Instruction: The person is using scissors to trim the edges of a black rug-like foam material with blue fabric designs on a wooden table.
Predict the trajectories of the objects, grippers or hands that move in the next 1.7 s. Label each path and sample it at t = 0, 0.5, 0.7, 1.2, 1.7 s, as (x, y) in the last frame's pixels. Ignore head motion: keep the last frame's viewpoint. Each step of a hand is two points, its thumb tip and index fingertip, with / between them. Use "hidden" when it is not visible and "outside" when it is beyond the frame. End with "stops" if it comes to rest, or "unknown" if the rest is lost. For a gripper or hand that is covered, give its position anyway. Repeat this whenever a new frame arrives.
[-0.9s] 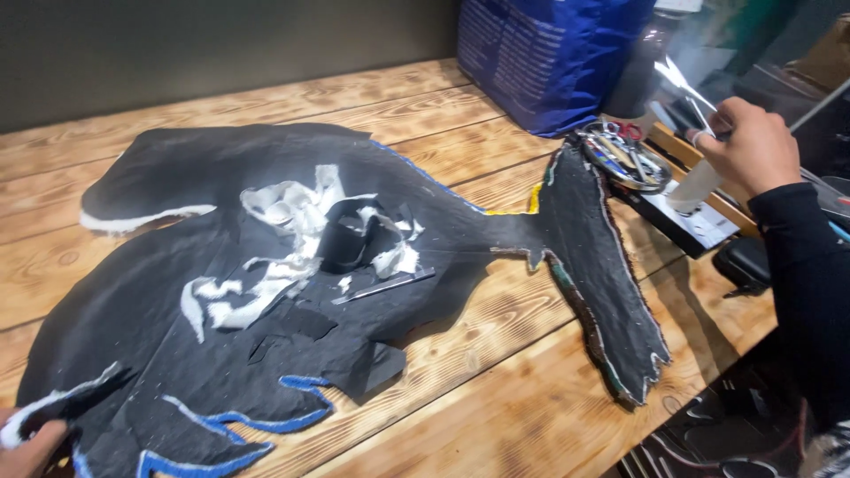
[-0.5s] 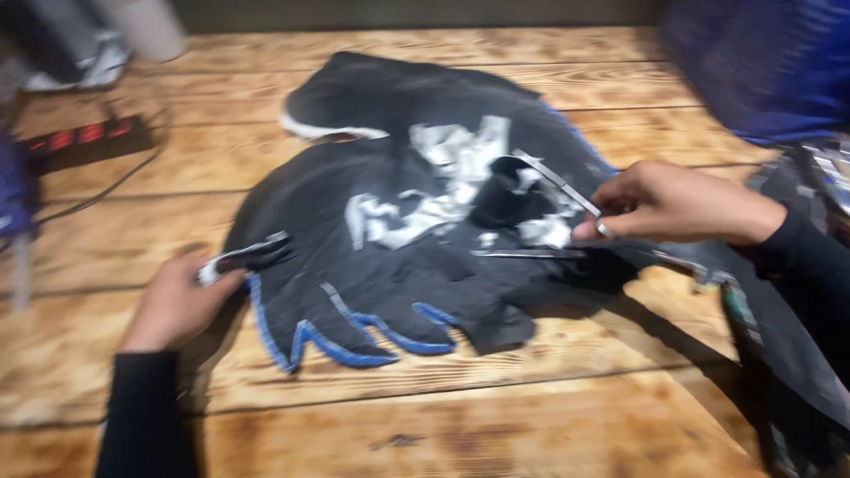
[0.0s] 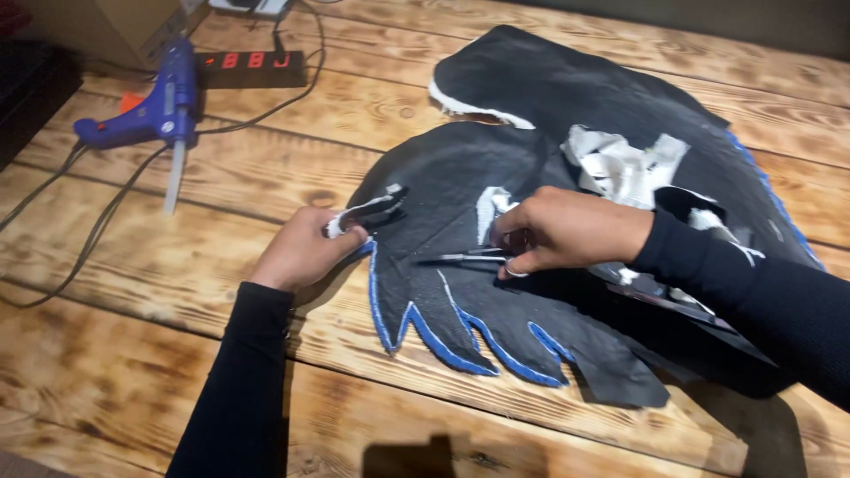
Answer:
silver metal scissors: (474, 258) (446, 235) stops
left hand: (363, 234)/(356, 243) (372, 238)/(367, 242) (374, 236)/(372, 240) stops
right hand: (511, 275)/(501, 251) (480, 250)/(468, 232) (474, 250)/(464, 232) (471, 248)/(463, 235) (478, 244)/(471, 232)

